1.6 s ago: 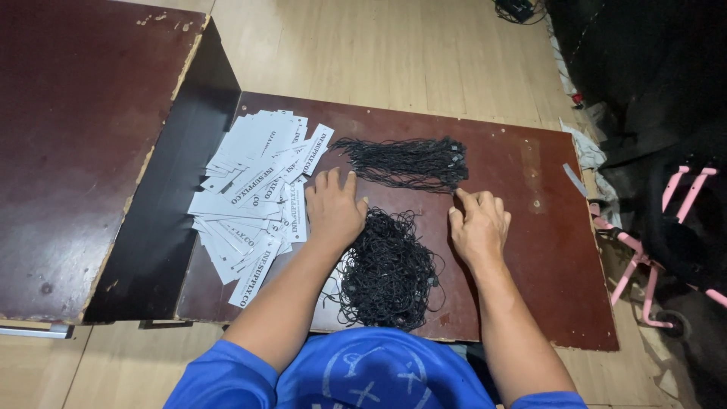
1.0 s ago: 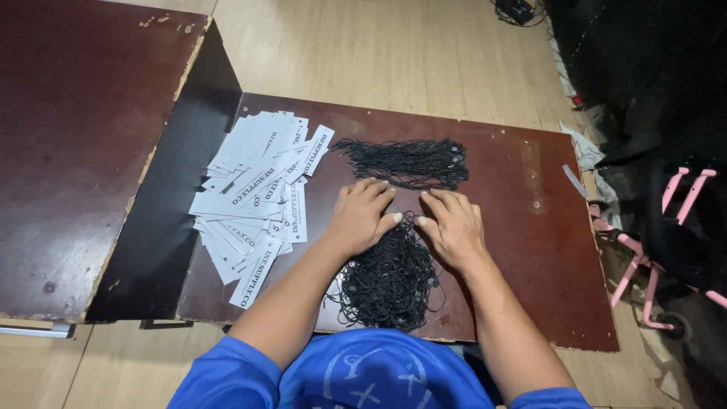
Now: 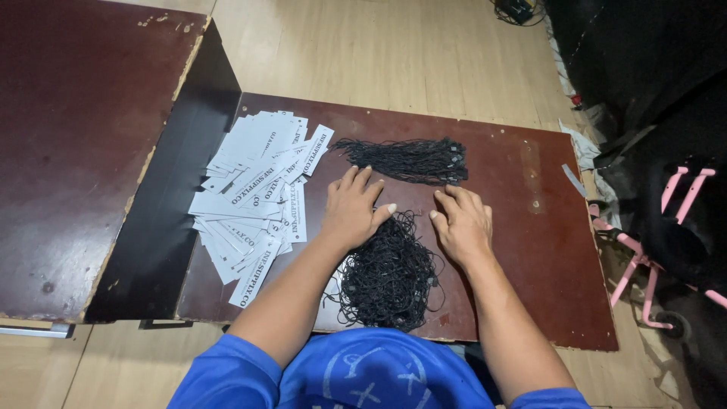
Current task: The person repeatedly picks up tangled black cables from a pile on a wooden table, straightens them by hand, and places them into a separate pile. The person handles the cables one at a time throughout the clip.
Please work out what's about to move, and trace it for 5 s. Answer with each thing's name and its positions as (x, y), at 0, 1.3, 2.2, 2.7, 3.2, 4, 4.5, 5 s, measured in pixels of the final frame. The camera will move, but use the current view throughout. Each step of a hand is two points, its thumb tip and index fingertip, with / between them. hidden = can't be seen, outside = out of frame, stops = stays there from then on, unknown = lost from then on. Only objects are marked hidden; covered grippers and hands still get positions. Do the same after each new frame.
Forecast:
left hand: (395, 206)/(381, 184) (380, 230)/(379, 214) (393, 226)/(387, 224) (400, 229)/(398, 221) (392, 218)/(402, 214) (394, 227)/(401, 212) (397, 231)/(402, 214) (397, 219)/(400, 207)
right hand: (434, 213)/(438, 195) (435, 216)/(437, 198) (410, 229)/(407, 222) (409, 230)/(411, 230) (416, 223)/(411, 214) (401, 230)/(398, 225) (402, 230)/(401, 226) (409, 228)/(406, 224)

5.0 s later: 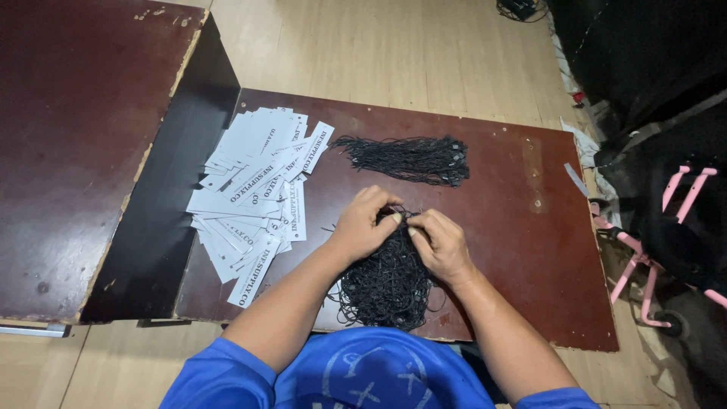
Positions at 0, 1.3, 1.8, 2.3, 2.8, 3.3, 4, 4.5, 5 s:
left hand: (399, 217)/(401, 205) (403, 229)/(402, 226) (402, 224)/(398, 226) (404, 230)/(401, 226) (404, 232)/(401, 226) (404, 228)/(401, 226) (401, 225)/(400, 224) (402, 224)/(400, 223) (399, 210)/(394, 193)

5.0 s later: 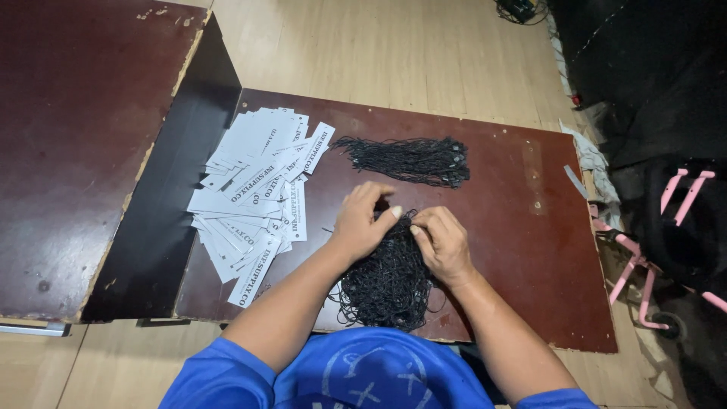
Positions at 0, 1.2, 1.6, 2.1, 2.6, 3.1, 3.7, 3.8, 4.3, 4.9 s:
thin black cable: (409, 218) (419, 205) (421, 211) (423, 211) (419, 218) (421, 215) (426, 215) (425, 208) (407, 190) (405, 192)
left hand: (400, 212)/(395, 195) (386, 215)/(385, 217) (386, 208)/(383, 207) (390, 223)/(393, 218) (406, 223)/(402, 182) (404, 219)/(407, 220) (421, 232)/(419, 229) (408, 217)/(413, 217) (363, 187)/(355, 186) (348, 194)/(349, 193)
right hand: (413, 223)/(413, 224) (463, 202)/(461, 203) (465, 202)/(462, 202) (467, 201)/(464, 201) (439, 211)/(439, 212) (443, 207)/(443, 209) (436, 213)/(436, 214) (449, 206)/(450, 207) (455, 202)/(458, 197) (460, 207)/(455, 199)

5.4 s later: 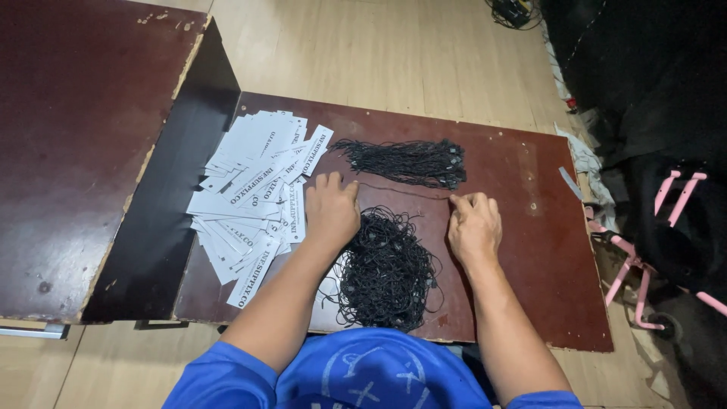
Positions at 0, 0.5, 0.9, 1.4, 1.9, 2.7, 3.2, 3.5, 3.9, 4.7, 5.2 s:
thin black cable: hidden hidden hidden hidden hidden (406, 223) (403, 213) (406, 207) (407, 208) (415, 205) (404, 199)
left hand: (352, 199)/(355, 188) (360, 194)/(358, 179) (362, 196)/(358, 176) (358, 190)/(356, 176) (381, 223)/(379, 217) (407, 243)/(407, 228) (390, 209)/(392, 214) (384, 209)/(388, 209) (383, 211)/(390, 208) (385, 215)/(389, 211) (362, 196)/(356, 195)
right hand: (458, 212)/(453, 204) (448, 211)/(456, 196) (447, 211)/(456, 195) (449, 209)/(455, 191) (397, 245)/(393, 241) (417, 226)/(410, 222) (423, 220)/(415, 213) (433, 214)/(428, 210) (432, 214)/(428, 209) (455, 206)/(454, 200) (457, 207)/(455, 202)

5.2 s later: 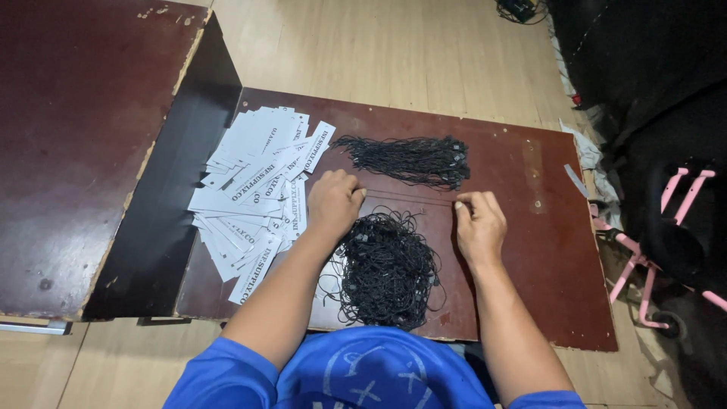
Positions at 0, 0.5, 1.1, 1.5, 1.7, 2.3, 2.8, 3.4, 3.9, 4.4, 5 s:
thin black cable: (407, 195) (403, 196) (405, 193) (406, 184) (405, 181) hidden hidden hidden hidden hidden hidden
left hand: (364, 193)/(359, 191) (346, 184)/(349, 184) (354, 200)/(355, 188) (362, 193)/(356, 174) (364, 193)/(357, 171) (358, 183)/(358, 172) (381, 238)/(379, 223) (400, 227)/(407, 211) (405, 222)/(408, 203) (398, 216)/(403, 211) (400, 226)/(405, 219)
right hand: (460, 204)/(459, 199) (465, 209)/(459, 201) (459, 212)/(456, 205) (449, 208)/(457, 194) (448, 207)/(457, 192) (433, 216)/(428, 208) (420, 223)/(414, 219) (405, 233)/(404, 222) (412, 228)/(413, 225) (422, 218)/(418, 215) (415, 223)/(412, 221)

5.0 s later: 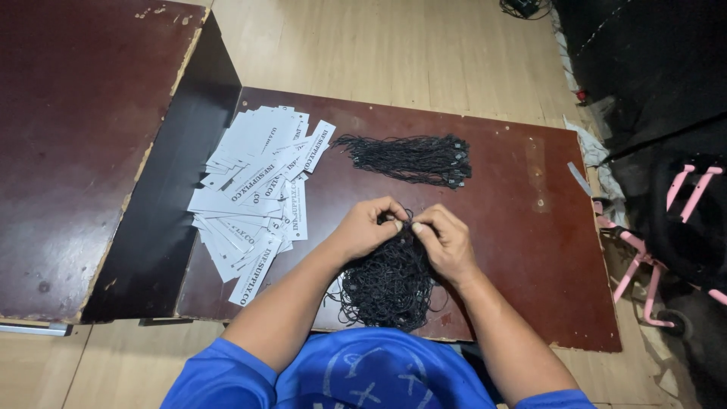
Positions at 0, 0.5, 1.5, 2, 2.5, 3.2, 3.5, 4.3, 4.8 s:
thin black cable: (410, 222) (421, 210) (421, 200) (410, 197) (403, 195) (399, 194) (408, 182) stops
left hand: (400, 227)/(405, 219) (400, 220)/(405, 224) (385, 211)/(392, 205) (367, 195)/(364, 193) (347, 189)/(349, 187) (348, 199)/(346, 198) (355, 188)/(357, 173) (366, 190)/(358, 169) (374, 192)/(374, 178)
right hand: (416, 223)/(412, 222) (453, 206)/(448, 204) (469, 201)/(469, 200) (462, 204)/(464, 201) (458, 209)/(461, 205) (457, 210)/(446, 200) (460, 206)/(457, 194) (455, 207)/(460, 192) (445, 207)/(441, 199)

